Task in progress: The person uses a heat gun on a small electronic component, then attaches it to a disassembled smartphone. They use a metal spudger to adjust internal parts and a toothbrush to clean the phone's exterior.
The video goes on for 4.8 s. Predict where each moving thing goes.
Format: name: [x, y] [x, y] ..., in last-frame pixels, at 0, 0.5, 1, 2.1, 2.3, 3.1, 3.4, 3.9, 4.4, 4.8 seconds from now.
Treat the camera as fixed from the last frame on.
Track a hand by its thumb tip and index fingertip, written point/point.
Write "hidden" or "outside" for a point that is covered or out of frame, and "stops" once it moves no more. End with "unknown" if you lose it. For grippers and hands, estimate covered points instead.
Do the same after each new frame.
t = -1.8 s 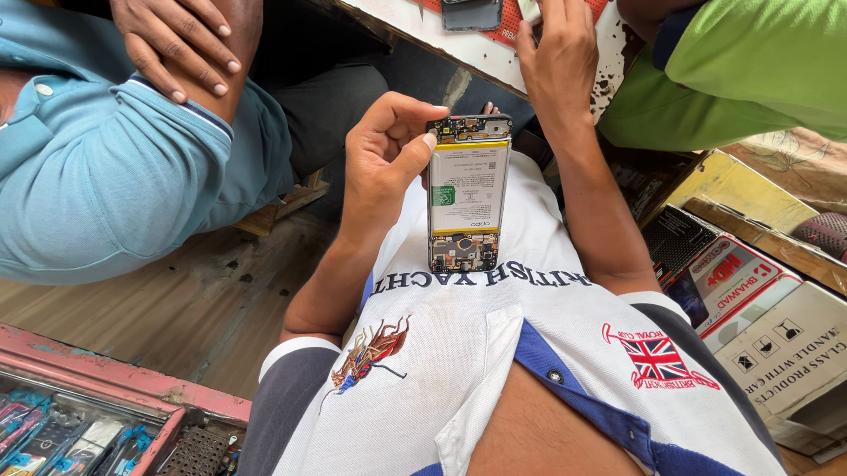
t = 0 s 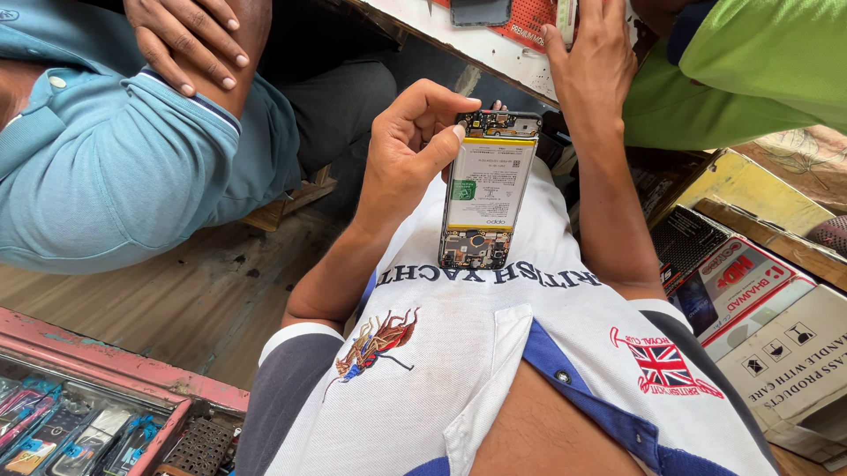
flat metal spudger with label: [565, 19] [572, 13] [580, 7] [542, 165] [599, 133] [579, 101] [560, 167] [569, 109] [565, 87] [575, 93]
left hand: [459, 132]/[470, 113] [464, 129]/[475, 112] [466, 129]/[478, 109] [450, 133]/[460, 116] [454, 142]/[466, 123] [480, 148]/[499, 125] stops

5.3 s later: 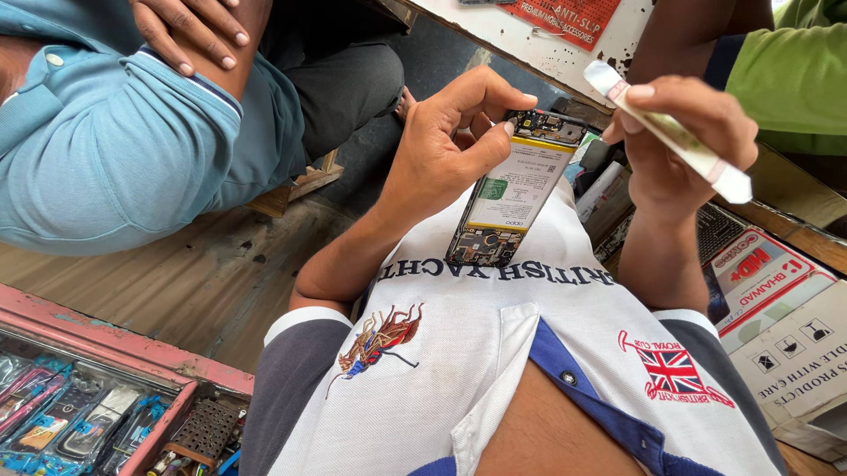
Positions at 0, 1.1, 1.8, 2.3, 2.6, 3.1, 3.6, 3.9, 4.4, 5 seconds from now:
disassembled smartphone: [515, 186] [509, 188] [506, 183] [499, 186] [500, 187] [500, 187] [500, 186] [498, 187] [500, 195] [497, 201]
flat metal spudger with label: [667, 131] [562, 163] [558, 170] [559, 168] [563, 168] [558, 164] [558, 165] [555, 164] [549, 169] [538, 186]
left hand: [508, 132]/[527, 111] [508, 132]/[526, 110] [509, 127]/[522, 105] [499, 129]/[514, 109] [498, 129]/[515, 110] [514, 128]/[514, 109] [515, 130]/[515, 108] [516, 130]/[517, 108] [519, 143]/[507, 107] [505, 157]/[500, 129]
right hand: [621, 105]/[643, 86] [535, 141]/[556, 132] [537, 155]/[552, 147] [533, 153]/[554, 139] [527, 157]/[555, 138] [528, 154]/[550, 137] [533, 155]/[551, 138] [530, 151]/[548, 138] [522, 159]/[541, 147] [511, 175]/[532, 163]

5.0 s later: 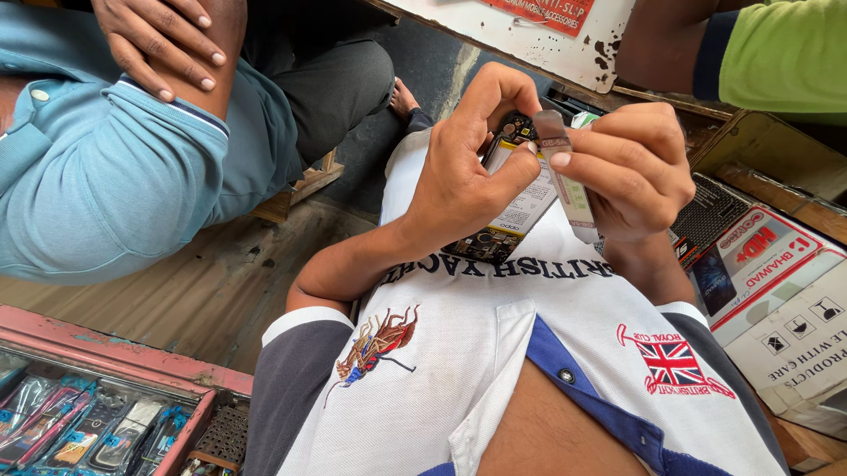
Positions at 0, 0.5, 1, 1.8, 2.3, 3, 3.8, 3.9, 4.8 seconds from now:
disassembled smartphone: [524, 194] [517, 195] [515, 201] [514, 201] [510, 208] [512, 208] [511, 215] [511, 215] [477, 241]
flat metal spudger with label: [566, 176] [686, 198] [602, 175] [584, 180] [584, 182] [649, 170] [619, 160] [620, 160] [597, 223]
left hand: [530, 149]/[524, 120] [525, 152]/[520, 119] [526, 155]/[524, 120] [530, 152]/[523, 121] [524, 159]/[517, 129] [526, 161]/[512, 133] [526, 167]/[512, 137] [528, 167]/[515, 137] [505, 230]/[493, 201]
right hand: [537, 167]/[559, 153] [660, 187]/[675, 149] [533, 157]/[563, 166] [520, 167]/[549, 168] [528, 166]/[553, 168] [575, 153]/[621, 152] [545, 162]/[601, 145] [545, 162]/[601, 145] [524, 222]/[580, 212]

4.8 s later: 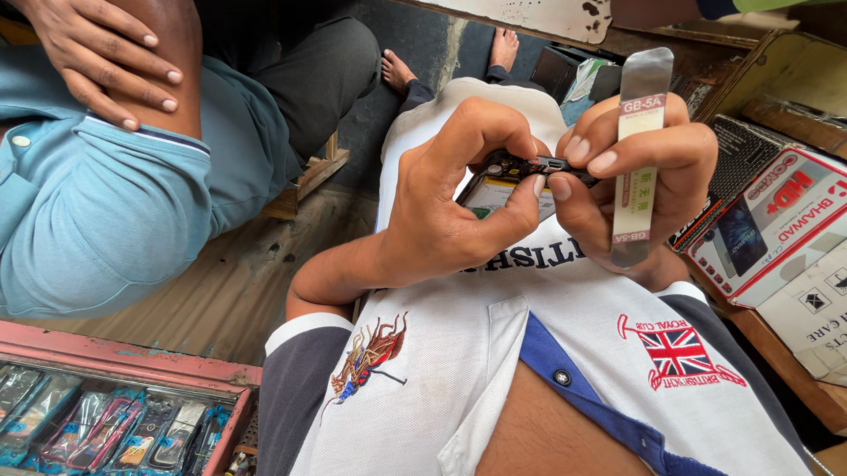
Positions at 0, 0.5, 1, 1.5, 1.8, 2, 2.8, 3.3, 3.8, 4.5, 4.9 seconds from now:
disassembled smartphone: [504, 198] [503, 218] [498, 231] [496, 233] [496, 231] [517, 228] [527, 185] [529, 178] [532, 187] [545, 188] [551, 188]
flat metal spudger with label: [638, 157] [644, 185] [641, 202] [636, 207] [632, 199] [633, 194] [593, 162] [607, 157] [610, 156] [693, 145] [663, 132]
left hand: [534, 182]/[516, 152] [535, 206]/[519, 182] [533, 222]/[527, 196] [530, 227]/[521, 202] [520, 222]/[519, 197] [508, 209]/[510, 184] [510, 144]/[520, 115] [514, 133]/[523, 102] [538, 134]/[522, 111] [549, 143]/[526, 121] [549, 150]/[530, 126]
right hand: [552, 170]/[617, 148] [559, 199]/[625, 180] [554, 215]/[619, 198] [551, 224]/[613, 204] [551, 214]/[608, 196] [548, 208]/[611, 199] [524, 152]/[557, 148] [525, 154]/[572, 150] [539, 138]/[577, 151] [593, 144]/[660, 133] [575, 153]/[643, 121]

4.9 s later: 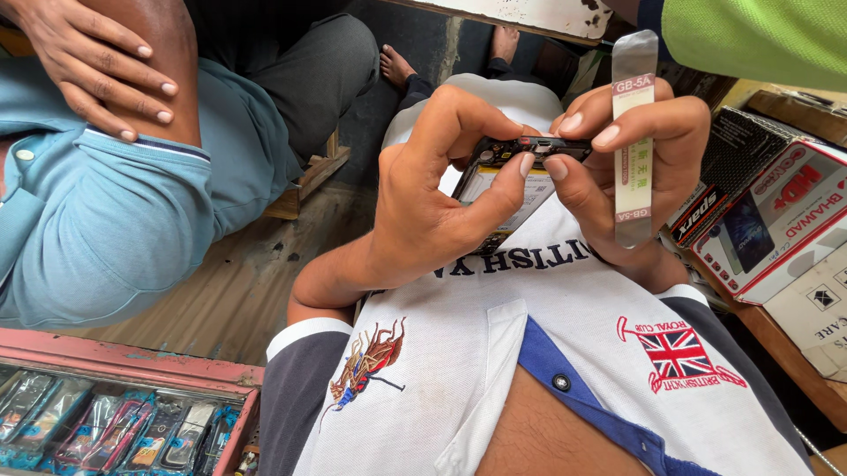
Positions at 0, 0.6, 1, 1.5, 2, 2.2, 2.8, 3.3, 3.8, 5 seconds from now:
disassembled smartphone: [527, 196] [530, 194] [529, 196] [507, 188] [509, 188] stops
flat metal spudger with label: [634, 139] [636, 136] [634, 139] [640, 146] [643, 147] [645, 148] [644, 149] [640, 154] [643, 156] [636, 147]
left hand: [523, 160]/[503, 137] [530, 157]/[507, 134] [534, 161]/[507, 135] [539, 168]/[512, 141] [542, 165]/[514, 142] [543, 167]/[519, 147] [547, 173]/[519, 151] [550, 177]/[521, 151] [549, 178]/[525, 147] [540, 175]/[517, 142]

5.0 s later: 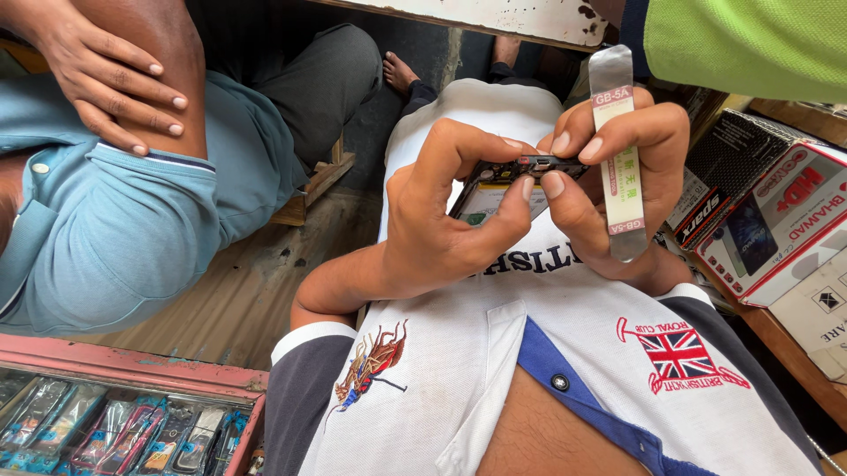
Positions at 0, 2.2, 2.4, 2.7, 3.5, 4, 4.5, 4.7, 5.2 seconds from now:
disassembled smartphone: [502, 197] [472, 132] [471, 134] [469, 138] [484, 142] stops
black tweezers: hidden hidden hidden [544, 23] [598, 103] [591, 107] [613, 97] [605, 94] [594, 100]
left hand: [525, 182]/[502, 149] [439, 83]/[429, 51] [439, 87]/[427, 56] [438, 93]/[425, 57] [459, 96]/[445, 55] [466, 99]/[453, 53] stops

